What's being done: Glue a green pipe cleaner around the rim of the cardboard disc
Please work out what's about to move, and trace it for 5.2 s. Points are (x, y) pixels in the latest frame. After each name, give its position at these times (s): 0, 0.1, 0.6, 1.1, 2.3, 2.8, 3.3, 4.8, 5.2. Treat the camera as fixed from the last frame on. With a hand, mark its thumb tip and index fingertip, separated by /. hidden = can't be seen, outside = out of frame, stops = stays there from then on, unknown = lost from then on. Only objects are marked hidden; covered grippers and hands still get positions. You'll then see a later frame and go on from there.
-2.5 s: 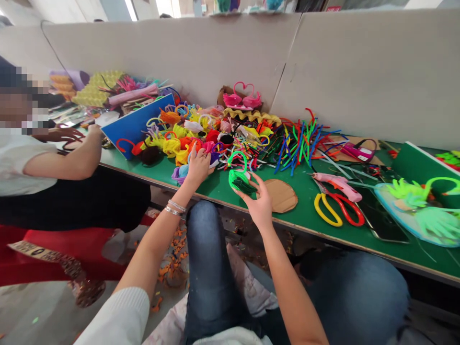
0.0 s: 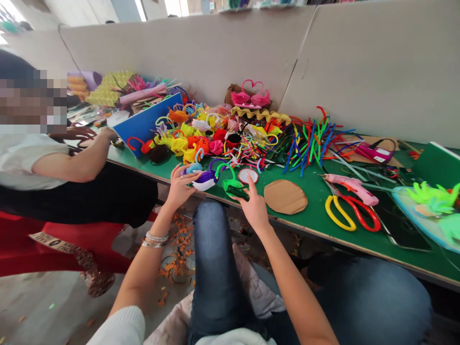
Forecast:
dark green pipe-cleaner swan: (233, 187) (231, 186) (227, 172) (227, 161) (225, 167) stops
purple and white pipe-cleaner swan: (205, 180) (205, 181) (211, 173) (211, 163) stops
left hand: (198, 183)/(203, 175) (198, 184)/(203, 176) (208, 181)/(211, 172) (211, 170)/(210, 157) (312, 238)/(300, 213) (302, 220)/(295, 212) (300, 222)/(296, 213) (293, 223)/(295, 214) (294, 223)/(295, 214)
right hand: (236, 196)/(247, 174) (234, 196)/(244, 173) (224, 184)/(231, 169) (222, 180)/(222, 159) (316, 156)/(316, 155) (312, 144)/(319, 139) (309, 152)/(313, 146) (313, 156)/(305, 153) (312, 140)/(306, 140)

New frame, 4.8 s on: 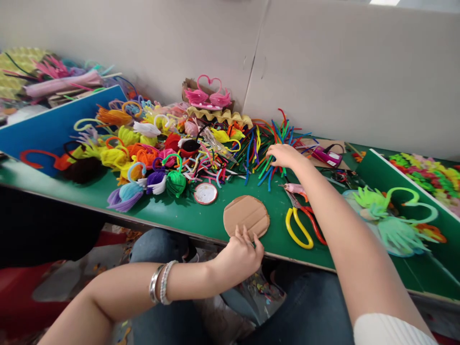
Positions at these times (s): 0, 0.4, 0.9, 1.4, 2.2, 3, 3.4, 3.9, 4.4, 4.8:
round cardboard disc: (246, 218) (246, 218) (246, 217) (246, 216) (247, 223) (246, 231) stops
long green pipe cleaner: hidden (265, 145) (333, 59) (304, 193) (297, 223) (293, 227) (293, 227) (294, 225) (298, 225) (299, 226)
left hand: (250, 249)/(254, 236) (250, 249)/(253, 236) (250, 248)/(253, 236) (244, 226)/(226, 205) (244, 223)/(235, 219) (247, 227)/(240, 222) (245, 225)/(240, 221) (246, 226)/(246, 217) (249, 223)/(246, 218) (245, 221)/(245, 216)
right hand: (273, 162)/(266, 159) (271, 146)/(266, 146) (332, 62)/(324, 49) (296, 199)/(291, 202) (284, 216)/(289, 230) (270, 222)/(271, 228) (270, 220)/(272, 227) (268, 218)/(271, 226) stops

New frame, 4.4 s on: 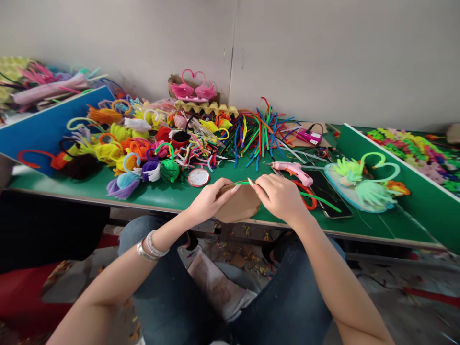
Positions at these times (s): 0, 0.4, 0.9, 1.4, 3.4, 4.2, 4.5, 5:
left hand: (237, 189)/(235, 189) (234, 189)/(235, 187) (232, 190)/(235, 187) (235, 192)/(235, 187) (230, 181)/(229, 183) (229, 185)/(231, 183) (229, 185)/(231, 183) (231, 189)/(231, 184)

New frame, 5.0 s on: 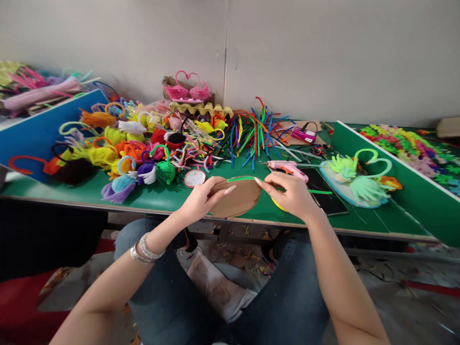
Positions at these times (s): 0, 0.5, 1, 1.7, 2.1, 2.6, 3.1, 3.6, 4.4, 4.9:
long green pipe cleaner: (271, 183) (268, 183) (261, 183) (262, 183) (263, 183) (261, 178) (260, 178) (259, 178) (262, 191) (262, 192)
left hand: (227, 189)/(227, 184) (227, 188)/(225, 187) (227, 186)/(224, 186) (226, 186)/(225, 186) (226, 186)/(224, 185) (225, 182)/(221, 184) (224, 185)/(222, 185) (226, 183)/(222, 188) (229, 198)/(231, 182) (231, 198)/(234, 185)
right hand: (260, 184)/(268, 191) (259, 184)/(267, 192) (260, 185)/(266, 194) (262, 185)/(266, 191) (260, 182)/(268, 190) (265, 184)/(270, 189) (264, 182)/(270, 193) (258, 180)/(269, 193) (242, 185)/(251, 194) (245, 184)/(255, 193)

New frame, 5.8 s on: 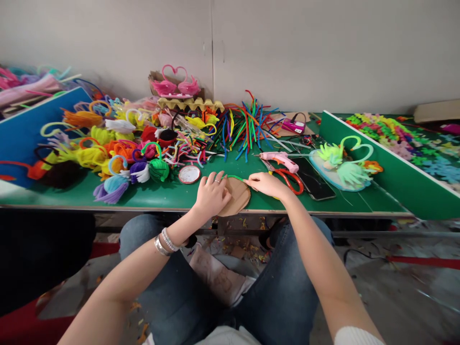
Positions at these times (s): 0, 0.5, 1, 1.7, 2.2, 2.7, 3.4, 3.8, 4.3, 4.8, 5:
long green pipe cleaner: (255, 186) (255, 187) (255, 188) (254, 188) (250, 185) (250, 184) (247, 179) stops
left hand: (226, 190)/(228, 179) (226, 190)/(228, 178) (226, 189)/(227, 177) (226, 188)/(225, 174) (246, 213)/(240, 197) (231, 219)/(238, 196) (247, 212)/(241, 192) (247, 212)/(245, 193) (248, 212)/(246, 194) (245, 209)/(246, 194) (248, 211)/(245, 193)

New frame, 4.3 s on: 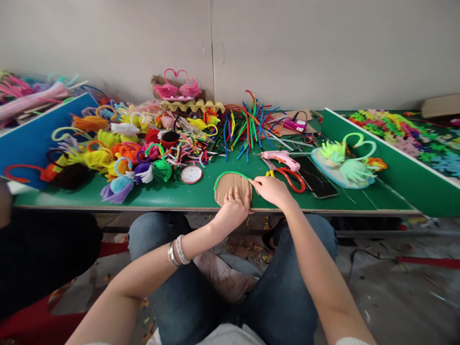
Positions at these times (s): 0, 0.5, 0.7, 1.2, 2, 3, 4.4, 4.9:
left hand: (249, 211)/(247, 193) (246, 207)/(247, 193) (250, 210)/(246, 192) (249, 209)/(245, 192) (248, 208)/(245, 192) (249, 211)/(241, 192) (218, 178)/(214, 182) (217, 179)/(214, 181)

